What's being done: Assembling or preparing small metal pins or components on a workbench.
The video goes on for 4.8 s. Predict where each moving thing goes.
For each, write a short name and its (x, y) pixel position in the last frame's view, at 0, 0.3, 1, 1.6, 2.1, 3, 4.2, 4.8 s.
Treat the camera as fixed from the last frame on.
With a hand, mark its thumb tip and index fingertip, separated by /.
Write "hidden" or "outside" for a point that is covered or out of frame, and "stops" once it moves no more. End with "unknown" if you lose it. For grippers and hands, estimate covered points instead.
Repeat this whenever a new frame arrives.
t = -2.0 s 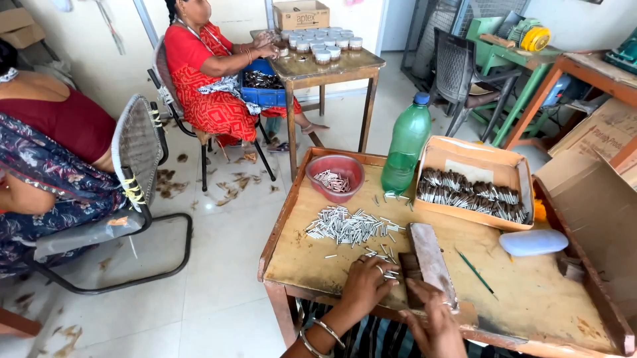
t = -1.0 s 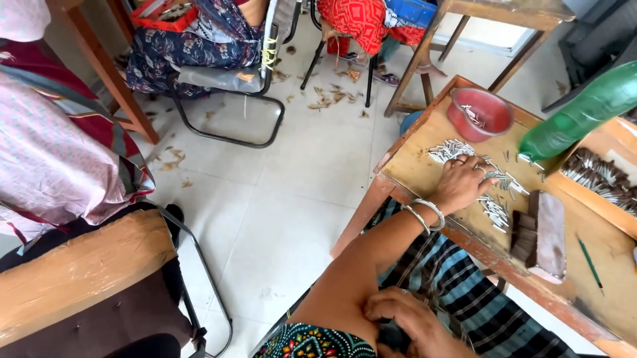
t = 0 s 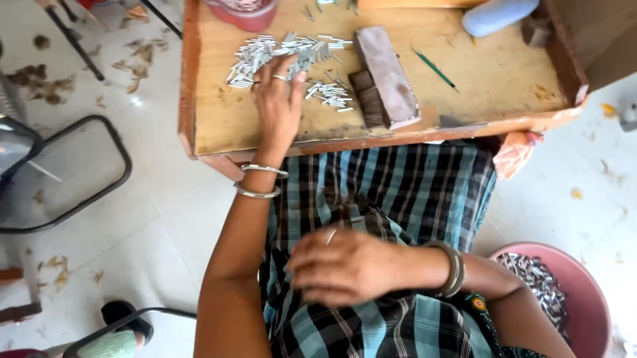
small silver metal tube: (273, 108) (273, 108) (273, 108) (273, 108) (273, 108) hidden (386, 145) (390, 148)
left hand: (305, 75)/(299, 59) (339, 121)/(341, 93) (365, 132)/(350, 98) (374, 142)/(375, 94) (388, 152)/(391, 139) (296, 125)/(284, 112) (379, 154)/(381, 141) (384, 161)/(382, 138)
right hand: (305, 297)/(299, 280) (397, 144)/(398, 130) (387, 130)/(391, 126) (387, 136)/(386, 122) (394, 165)/(389, 156) (378, 151)/(383, 145) (392, 157)/(394, 148) (395, 165)/(397, 152)

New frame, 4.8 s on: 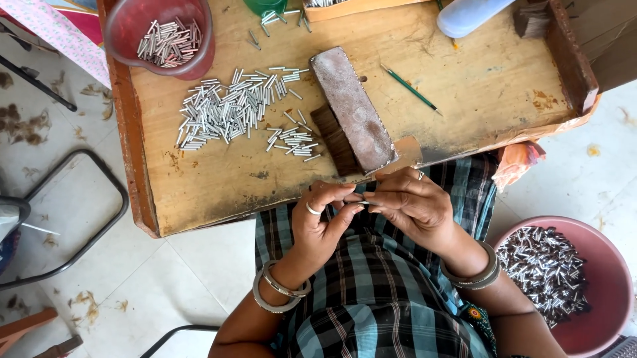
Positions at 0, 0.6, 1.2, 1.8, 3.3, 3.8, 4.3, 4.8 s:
small tuft of brown bristles: hidden hidden hidden hidden (374, 186) (377, 174) (366, 187) (364, 198)
left hand: (360, 208)/(352, 189) (355, 197)/(344, 176) (301, 176)/(300, 135) (348, 172)/(337, 125) (260, 137)/(257, 134) (251, 130)/(245, 129) (356, 194)/(358, 184) (351, 200)/(351, 190)
right hand: (373, 213)/(371, 201) (368, 200)/(368, 188) (352, 165)/(354, 157) (352, 171)/(347, 150) (367, 182)/(369, 178) (369, 175)/(369, 169) (374, 189)/(374, 186) (372, 203)/(369, 196)

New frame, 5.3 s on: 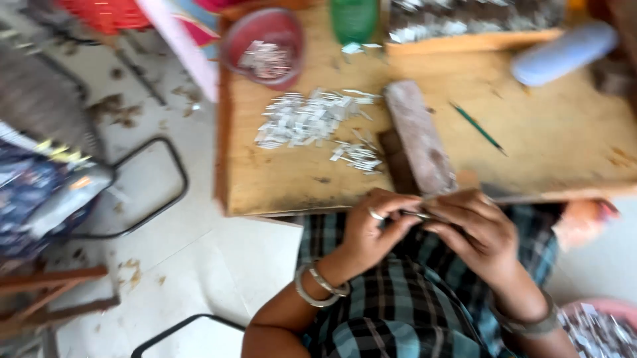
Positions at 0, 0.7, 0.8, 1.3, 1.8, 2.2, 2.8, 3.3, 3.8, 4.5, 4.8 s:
small silver metal tube: (416, 214) (434, 214) (437, 219) (433, 211) (426, 217) (404, 209) (370, 197) (345, 188) stops
left hand: (416, 219)/(417, 199) (434, 221)/(437, 201) (434, 223)/(436, 203) (428, 216)/(427, 199) (420, 221)/(421, 202) (384, 199)/(387, 183) (379, 192)/(383, 165) (398, 203)/(385, 147) (391, 195)/(376, 155) (363, 191)/(367, 155) (364, 200)/(373, 160)
right hand: (428, 228)/(433, 206) (455, 208)/(454, 199) (457, 209)/(456, 197) (452, 201)/(451, 188) (440, 221)/(439, 212) (410, 181)/(408, 155) (406, 204)/(403, 170) (402, 200)/(392, 174) (417, 218)/(413, 206) (407, 211)/(392, 167) (408, 217)/(410, 192)

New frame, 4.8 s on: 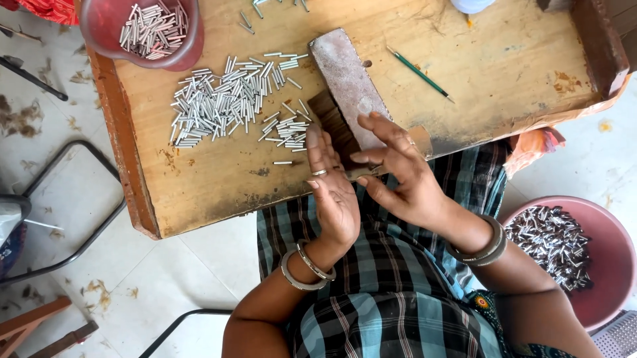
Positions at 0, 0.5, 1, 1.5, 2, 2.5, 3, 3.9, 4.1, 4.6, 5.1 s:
small silver metal tube: hidden hidden hidden hidden hidden hidden hidden (357, 192) (360, 201) (360, 203) (378, 191)
small tuft of brown bristles: hidden hidden hidden (369, 189) (364, 188) (361, 188) (364, 184) (369, 193) (370, 202) hidden hidden
left hand: (306, 180)/(310, 128) (290, 176)/(268, 132) (347, 176)/(332, 127) (365, 190)/(349, 142) (354, 189)/(354, 185) (350, 183)/(353, 181) (245, 140)/(239, 140) (354, 193)/(356, 185) (352, 198)/(353, 195) (362, 205)/(353, 189) (374, 199)/(367, 178)
right hand: (360, 184)/(356, 157) (357, 164)/(354, 149) (356, 176)/(344, 153) (386, 191)/(381, 182) (366, 219)/(364, 178) (358, 186)/(360, 179) (361, 182)/(365, 175) (368, 193)/(370, 185) (371, 203)/(370, 194) (374, 219)/(375, 195) (393, 192)/(391, 177)

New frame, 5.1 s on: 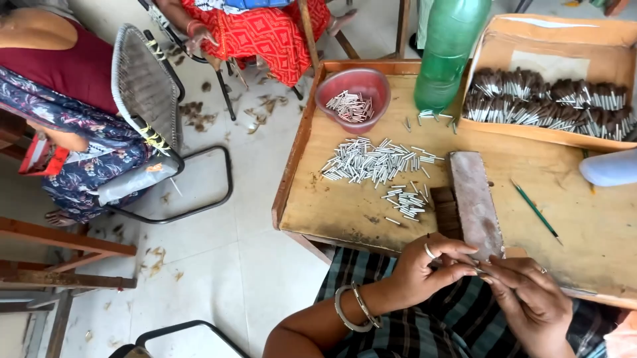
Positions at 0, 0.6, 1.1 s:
small silver metal tube: (475, 268) (474, 267) (438, 217)
left hand: (470, 272)/(473, 251) (467, 270)/(468, 248) (440, 229)/(446, 212)
right hand: (487, 278)/(491, 263) (486, 272)/(489, 263) (472, 255)/(475, 241)

